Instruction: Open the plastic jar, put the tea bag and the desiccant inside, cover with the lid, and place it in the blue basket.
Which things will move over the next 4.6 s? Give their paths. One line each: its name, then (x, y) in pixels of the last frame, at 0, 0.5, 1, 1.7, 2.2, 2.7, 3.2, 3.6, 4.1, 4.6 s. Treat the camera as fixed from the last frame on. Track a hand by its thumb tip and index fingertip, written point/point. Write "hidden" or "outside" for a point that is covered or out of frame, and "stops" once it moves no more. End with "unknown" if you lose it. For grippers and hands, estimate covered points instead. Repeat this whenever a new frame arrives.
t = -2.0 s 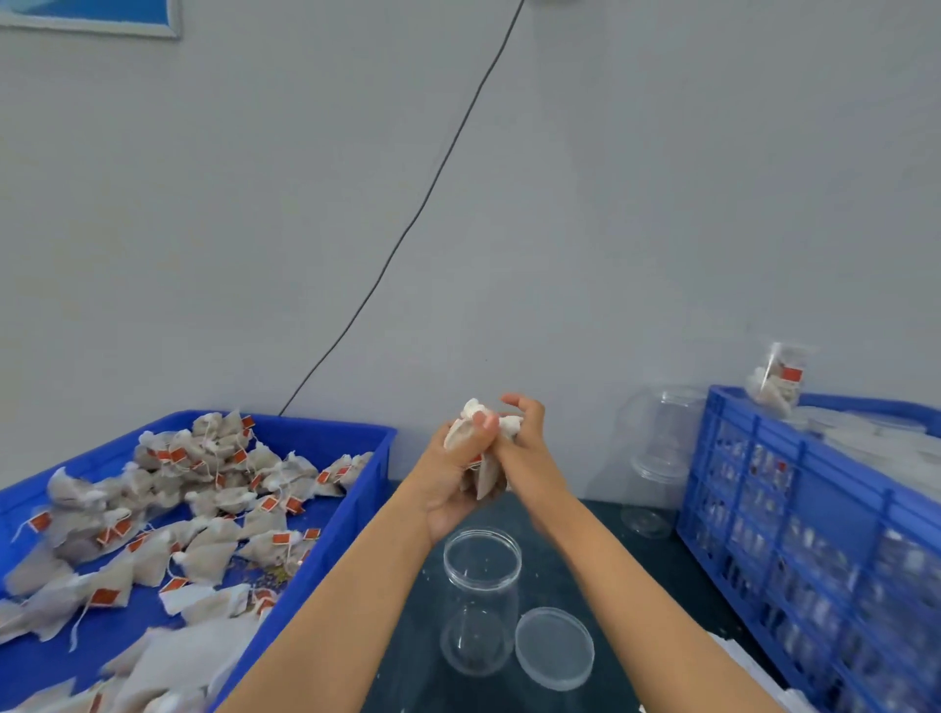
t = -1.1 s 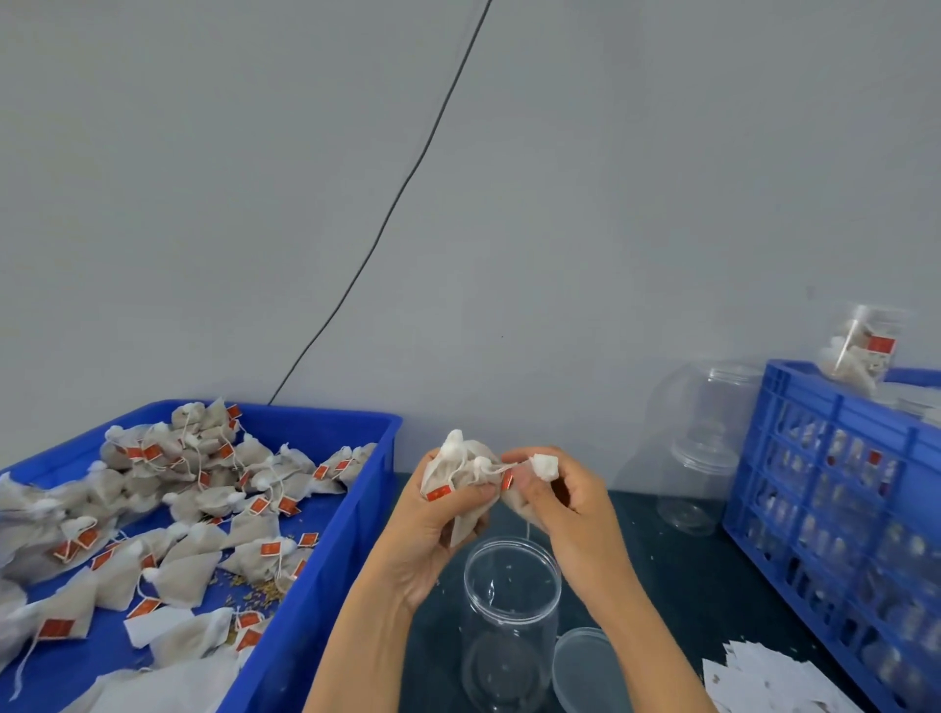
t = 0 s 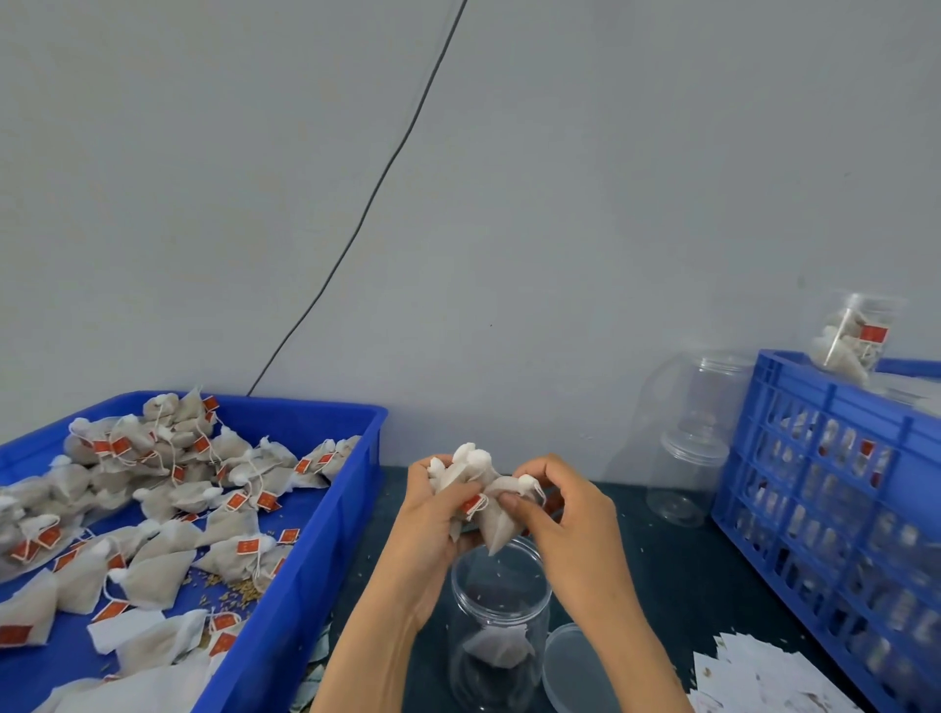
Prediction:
bunch of tea bags: (462, 478) (441, 483) (432, 486) (433, 483) (441, 489) (441, 482) (482, 501) (443, 487) (499, 493) (507, 543)
tea bag with red tag: (506, 509) (515, 494) (502, 574) (484, 679) stops
tea bag with red tag: hidden (472, 582) (472, 582) (472, 582) (506, 497) (497, 584) (512, 616) (512, 616) hidden hidden
tea bag with red tag: hidden hidden hidden hidden hidden hidden (507, 496) (499, 530) (488, 625) (488, 625)
left hand: (480, 475)/(477, 462) (464, 474)/(460, 467) (449, 477)/(450, 461) (443, 470)/(453, 453) (450, 476)/(460, 461) (446, 468)/(454, 456) (484, 483)/(505, 469) (444, 464)/(461, 451) (512, 501)/(513, 500) (515, 531)/(524, 513)
right hand: (491, 486)/(506, 492) (522, 473)/(521, 478) (490, 534)/(489, 519) (490, 561)/(479, 534) (511, 494)/(510, 494) (513, 549)/(491, 512) (501, 479)/(503, 486) (501, 514)/(503, 519) (494, 491)/(495, 461) (503, 513)/(508, 506)

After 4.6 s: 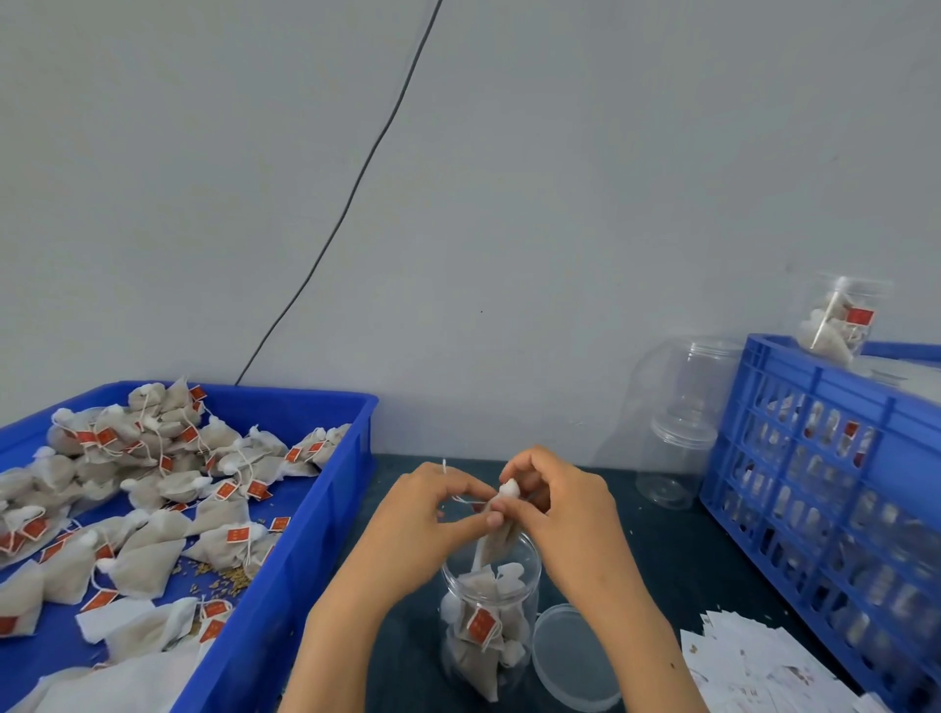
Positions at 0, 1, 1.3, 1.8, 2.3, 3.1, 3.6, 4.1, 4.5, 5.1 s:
clear plastic jar: (490, 615) (490, 615) (490, 615) (490, 615) (490, 615) (490, 615) (490, 615) (491, 607) (492, 595) (494, 598)
bunch of tea bags: (497, 526) (484, 610) (488, 614) stops
small desiccant packet: hidden hidden hidden hidden outside (504, 526) hidden hidden hidden hidden
white paper slip: hidden hidden hidden hidden hidden hidden hidden hidden (740, 687) (532, 529)
left hand: (504, 514)/(514, 497) (416, 493)/(452, 495) (381, 513)/(419, 515) outside/(344, 712) outside (483, 511)/(478, 519) (474, 529)/(463, 520) (525, 624)/(436, 525) (535, 644)/(454, 541) (544, 664)/(465, 564)
right hand: (493, 497)/(498, 489) (481, 574)/(469, 585) (465, 572)/(468, 575) (459, 606)/(399, 634) outside (502, 519)/(507, 519) (632, 542)/(615, 523) outside/(721, 694) outside/(742, 697) (508, 525)/(525, 513)

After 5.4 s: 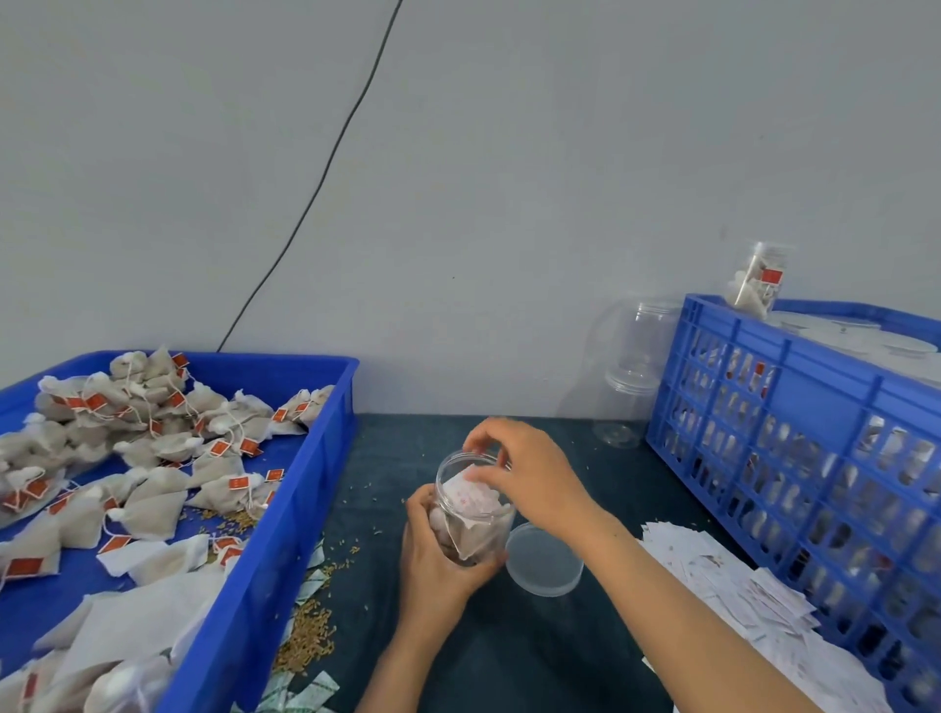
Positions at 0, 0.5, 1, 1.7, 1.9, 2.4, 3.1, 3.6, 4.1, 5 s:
clear plastic jar: (473, 510) (464, 502) (475, 507) (440, 489) (435, 490) (451, 516) (448, 524) (450, 514) (445, 527) (458, 506)
clear round lid: (543, 560) (537, 556) (504, 471) (476, 445) (461, 442) (464, 451) (449, 463) (451, 449) (440, 454) (464, 440)
bunch of tea bags: (472, 525) (466, 521) (475, 523) (443, 499) (440, 502) (454, 526) (452, 537) (454, 528) (450, 539) (462, 516)
white paper slip: (472, 492) (455, 506) (462, 507) hidden hidden hidden hidden hidden hidden hidden
left hand: (514, 558)/(450, 487) (509, 554)/(445, 489) (512, 560)/(458, 479) (431, 500)/(420, 466) (411, 487)/(437, 480) (423, 492)/(494, 525) (419, 503)/(493, 529) (425, 499)/(495, 528) (426, 500)/(496, 529) (432, 497)/(492, 513)
right hand: (463, 468)/(464, 451) (520, 592)/(536, 499) (490, 480)/(497, 412) (447, 453)/(459, 413) (445, 441)/(449, 411) (450, 480)/(429, 437) (441, 487)/(408, 446) (423, 469)/(413, 426) (436, 489)/(403, 439) (438, 449)/(431, 416)

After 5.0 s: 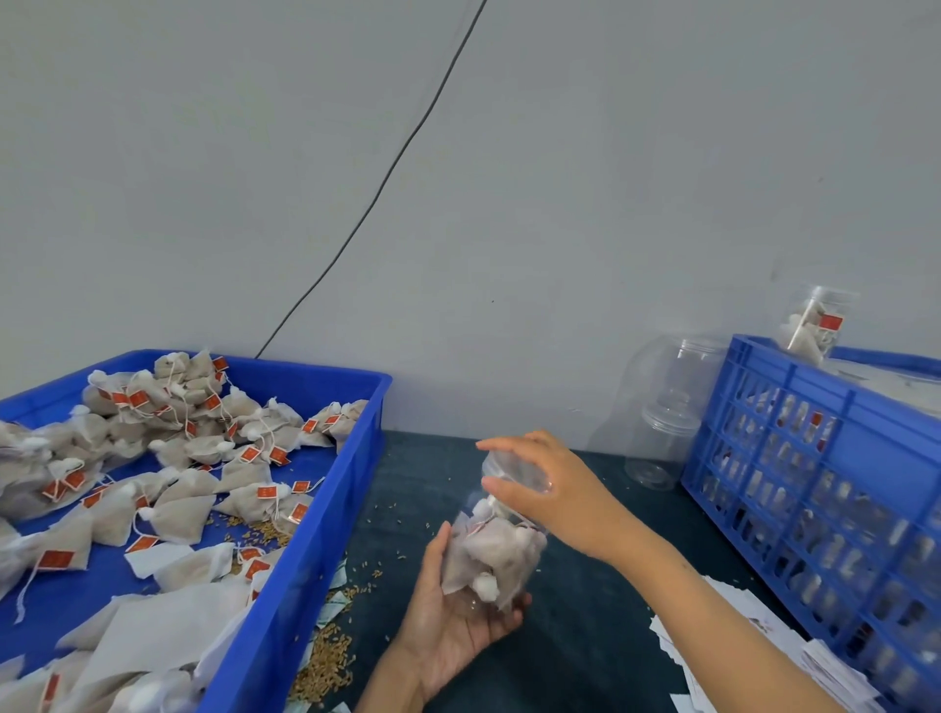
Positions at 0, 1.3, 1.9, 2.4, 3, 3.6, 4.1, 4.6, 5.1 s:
clear plastic jar: (497, 541) (490, 537) (479, 534) (493, 551) (484, 546) (475, 545) (464, 549) (452, 550) (483, 487)
clear round lid: (516, 473) (514, 475) (501, 481) (514, 496) (505, 489) (494, 497) (475, 495) (470, 501) (506, 430)
bunch of tea bags: (494, 550) (487, 548) (477, 546) (490, 558) (481, 552) (472, 554) (459, 561) (446, 561) (478, 501)
left hand: (465, 527)/(524, 549) (454, 525)/(509, 539) (443, 518)/(503, 531) (464, 526)/(519, 547) (449, 518)/(506, 531) (445, 515)/(500, 536) (434, 520)/(493, 532) (423, 515)/(466, 518) (441, 473)/(483, 462)
right hand: (478, 478)/(471, 442) (483, 487)/(477, 438) (482, 490)/(472, 438) (483, 493)/(470, 460) (484, 481)/(480, 460) (467, 508)/(461, 464) (446, 524)/(443, 453) (440, 522)/(451, 473) (515, 451)/(564, 387)

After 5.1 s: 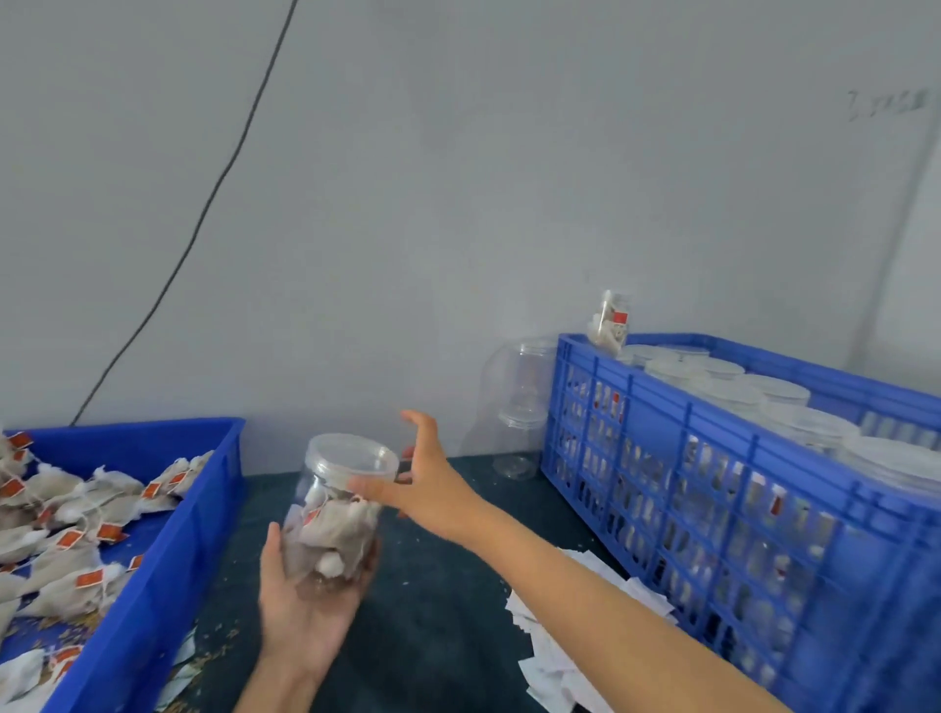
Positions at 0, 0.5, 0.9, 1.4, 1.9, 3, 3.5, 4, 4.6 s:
clear plastic jar: (335, 517) (511, 395) (661, 301) (686, 323) (684, 333) stops
clear round lid: (353, 457) (518, 333) (658, 246) (688, 287) stops
bunch of tea bags: (332, 532) (515, 416) (664, 321) (686, 336) (684, 342) stops
clear plastic jar: (531, 376) (531, 376) (531, 376) (531, 376) (531, 376) (531, 376) (531, 374) (486, 387) (396, 549)
clear round lid: (535, 347) (535, 347) (535, 347) (535, 347) (535, 347) (535, 347) (535, 345) (489, 357) (413, 523)
left hand: (284, 514)/(334, 493) (472, 392)/(534, 402) (624, 313)/(617, 300) (642, 323)/(650, 329) (654, 356)/(652, 340) (502, 395)/(485, 373) (537, 398)/(501, 374) (505, 410)/(455, 374) (417, 594)/(366, 528)
right hand: (342, 480)/(396, 409) (483, 373)/(520, 365) (632, 294)/(675, 278) (660, 318)/(692, 313) (661, 326)/(675, 328) (537, 386)/(541, 380) (532, 393)/(545, 379) (500, 411)/(506, 380) (400, 470)/(415, 467)

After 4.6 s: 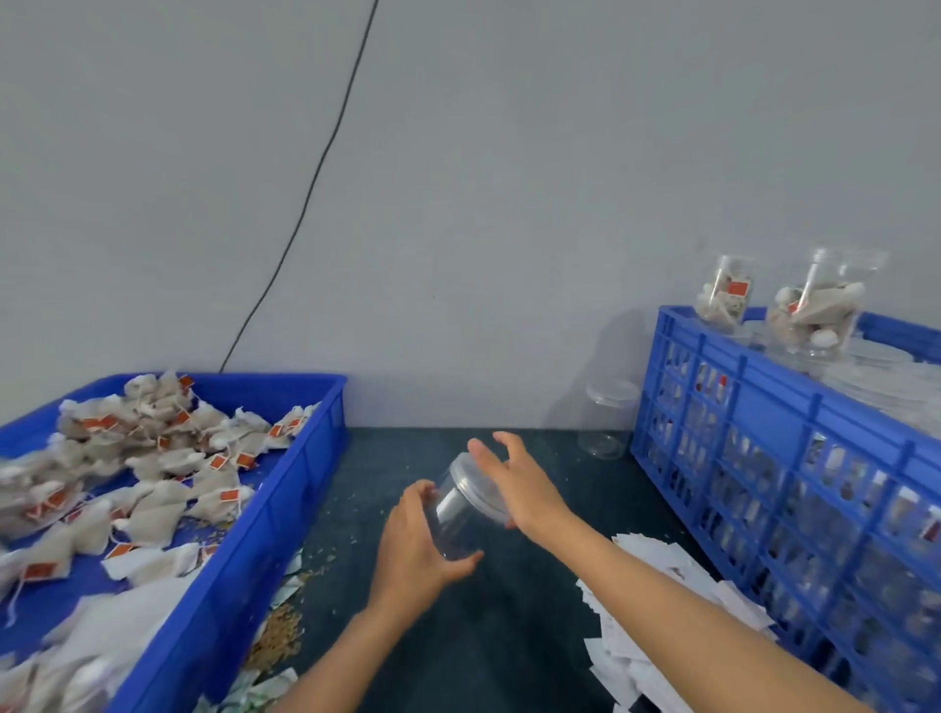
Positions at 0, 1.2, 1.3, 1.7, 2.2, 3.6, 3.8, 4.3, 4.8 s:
clear plastic jar: (466, 510) (464, 545) (468, 544) (473, 541) (471, 544) (428, 540) stops
clear round lid: (482, 488) (490, 508) (495, 511) (499, 509) (509, 516) (504, 574) (504, 574) hidden hidden
handful of tea bags: hidden hidden hidden hidden hidden hidden hidden (54, 538) (95, 526)
left hand: (484, 555)/(441, 487) (482, 586)/(462, 513) (487, 587)/(468, 511) (488, 587)/(470, 507) (490, 591)/(477, 508) (383, 567)/(382, 505) (302, 478)/(318, 445) (61, 543)/(40, 506) (115, 537)/(113, 498)
right hand: (472, 436)/(489, 435) (480, 526)/(468, 472) (501, 543)/(467, 457) (490, 551)/(464, 461) (466, 513)/(490, 465) (524, 499)/(486, 476) (435, 415)/(399, 407) (225, 476)/(196, 483) (151, 517)/(156, 474)

